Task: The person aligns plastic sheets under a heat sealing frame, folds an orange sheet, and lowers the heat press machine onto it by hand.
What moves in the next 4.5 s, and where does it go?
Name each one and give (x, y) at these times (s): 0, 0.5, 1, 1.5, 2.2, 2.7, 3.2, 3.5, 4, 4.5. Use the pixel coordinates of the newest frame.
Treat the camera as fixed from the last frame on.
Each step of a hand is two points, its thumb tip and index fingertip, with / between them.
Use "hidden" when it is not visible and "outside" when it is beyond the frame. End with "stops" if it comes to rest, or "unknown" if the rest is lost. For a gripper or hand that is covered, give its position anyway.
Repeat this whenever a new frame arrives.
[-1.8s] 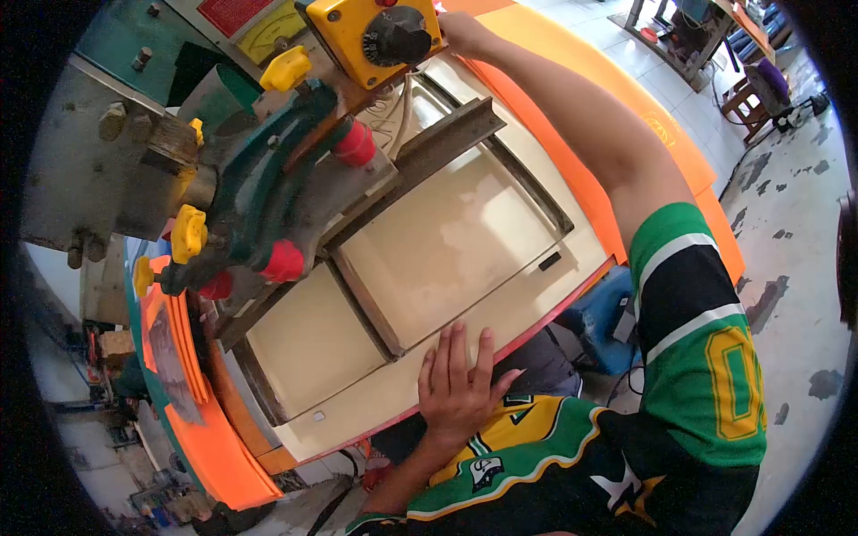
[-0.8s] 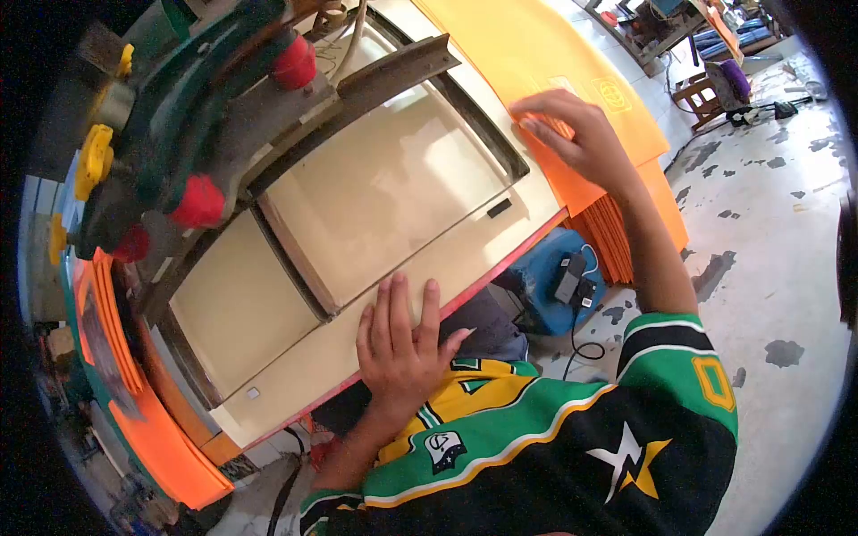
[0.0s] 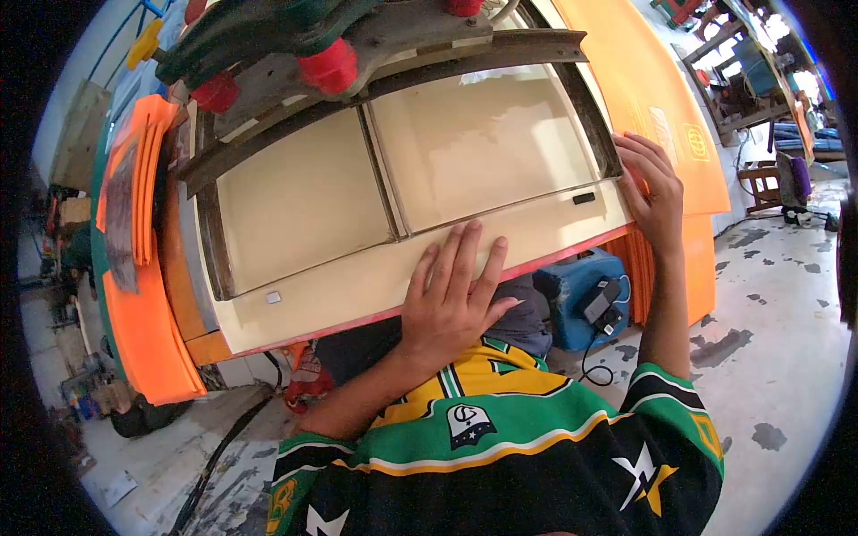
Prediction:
right hand: (622, 167)/(616, 149) (620, 166)/(618, 147) (621, 164)/(622, 147) (619, 163)/(619, 145) (622, 163)/(621, 143) (638, 161)/(634, 147) (631, 173)/(622, 155) stops

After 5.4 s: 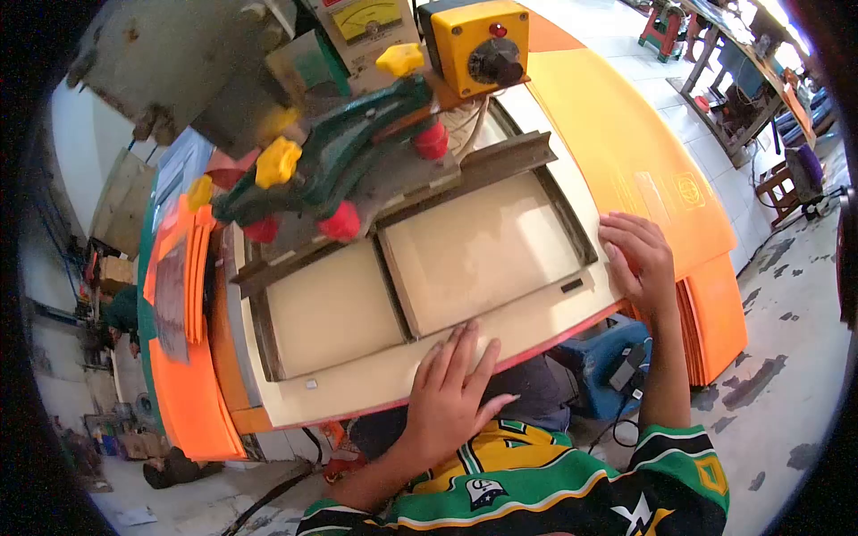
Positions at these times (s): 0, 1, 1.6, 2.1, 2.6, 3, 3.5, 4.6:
left hand: (510, 400)/(494, 342) (506, 391)/(496, 340) (434, 431)/(418, 408) (195, 351)/(179, 334) (197, 344)/(177, 330) (173, 343)/(178, 332) (173, 346)/(167, 326) (186, 252)/(177, 262)
right hand: (614, 247)/(608, 233) (610, 240)/(601, 226) (612, 237)/(607, 224) stops

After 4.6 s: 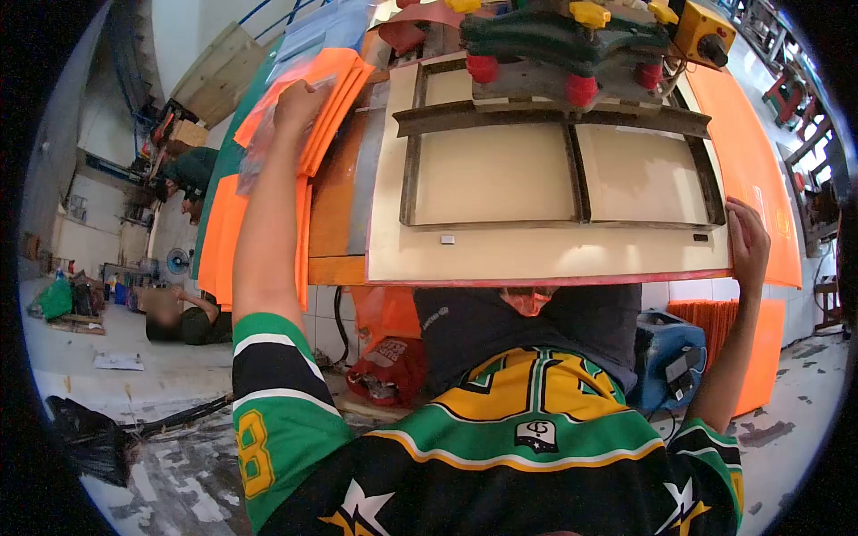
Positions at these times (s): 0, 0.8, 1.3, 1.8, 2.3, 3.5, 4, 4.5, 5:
clear plastic sheet: (279, 131) (276, 130) (293, 119) (278, 132) (128, 157) (285, 317) (335, 203) (360, 197) (366, 227)
left hand: (333, 85)/(312, 96) (327, 79)/(310, 88) (304, 85)/(305, 92) (237, 134)/(239, 135) (68, 162)/(67, 169) (153, 341)/(126, 289) (339, 151)/(282, 136) (391, 226)/(371, 184) (386, 237)/(364, 213)

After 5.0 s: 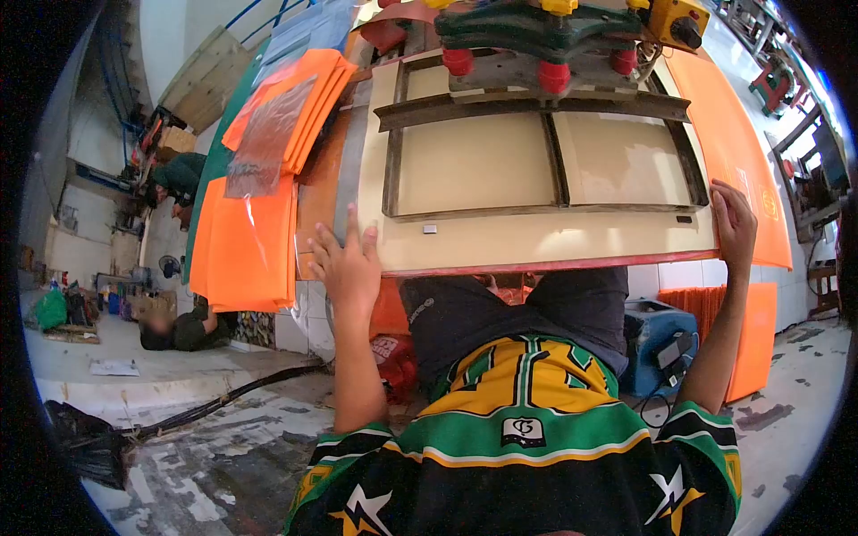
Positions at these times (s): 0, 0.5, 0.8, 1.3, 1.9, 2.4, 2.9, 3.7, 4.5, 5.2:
clear plastic sheet: (351, 221) (365, 215) (380, 214) (412, 187) (445, 165) (451, 160) (463, 157) (469, 152) (470, 158) (468, 160)
left hand: (371, 230)/(349, 208) (370, 228)/(353, 201) (380, 214)/(364, 185) (346, 219)/(341, 192) (376, 171)/(380, 144) (361, 151)/(362, 123) (395, 139)/(391, 117) (368, 170)/(372, 145) (373, 165)/(378, 142) (377, 166)/(380, 142)

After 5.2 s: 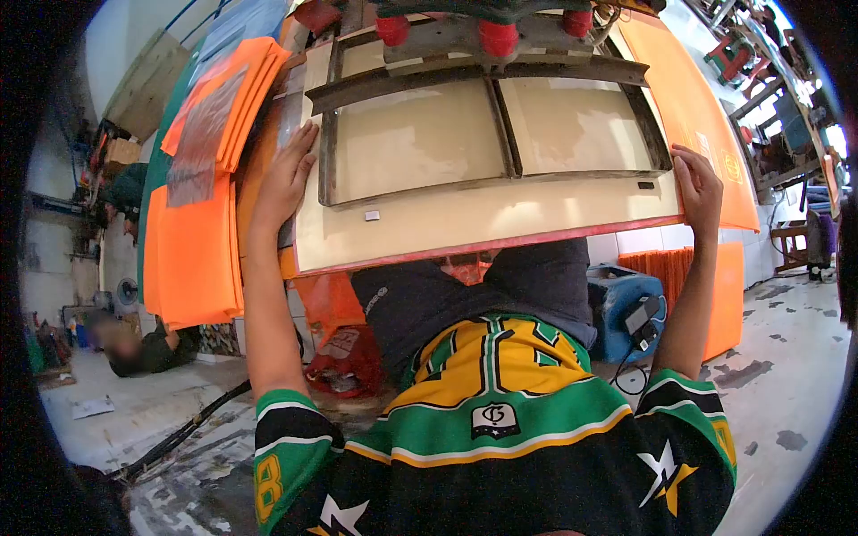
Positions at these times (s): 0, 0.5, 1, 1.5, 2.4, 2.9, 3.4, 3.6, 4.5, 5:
clear plastic sheet: (409, 137) (409, 140) (415, 133) (414, 135) (382, 117) (379, 116) (380, 109) (384, 115) (417, 155) (422, 149)
left hand: (312, 154)/(314, 127) (311, 153)/(313, 127) (309, 153)/(313, 128) (308, 153)/(310, 125) (309, 157)/(302, 125) (314, 168)/(311, 129) (313, 170)/(311, 130) (312, 172)/(312, 129) (310, 159)/(311, 128) (309, 157)/(312, 126)
right hand: (680, 161)/(677, 153) (680, 160)/(676, 152) (680, 161)/(677, 152) (680, 160)/(677, 153) (684, 151)/(685, 137) (693, 155)/(694, 147) (701, 173)/(699, 165) (693, 155)/(691, 146) (690, 156)/(693, 137) (683, 158)/(683, 137)

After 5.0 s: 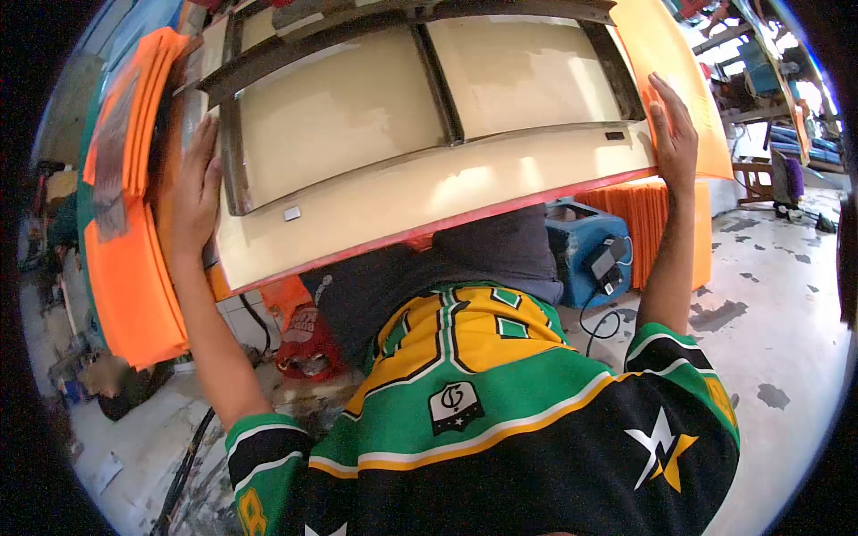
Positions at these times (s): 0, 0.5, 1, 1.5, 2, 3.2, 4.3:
clear plastic sheet: (342, 114) (334, 103) stops

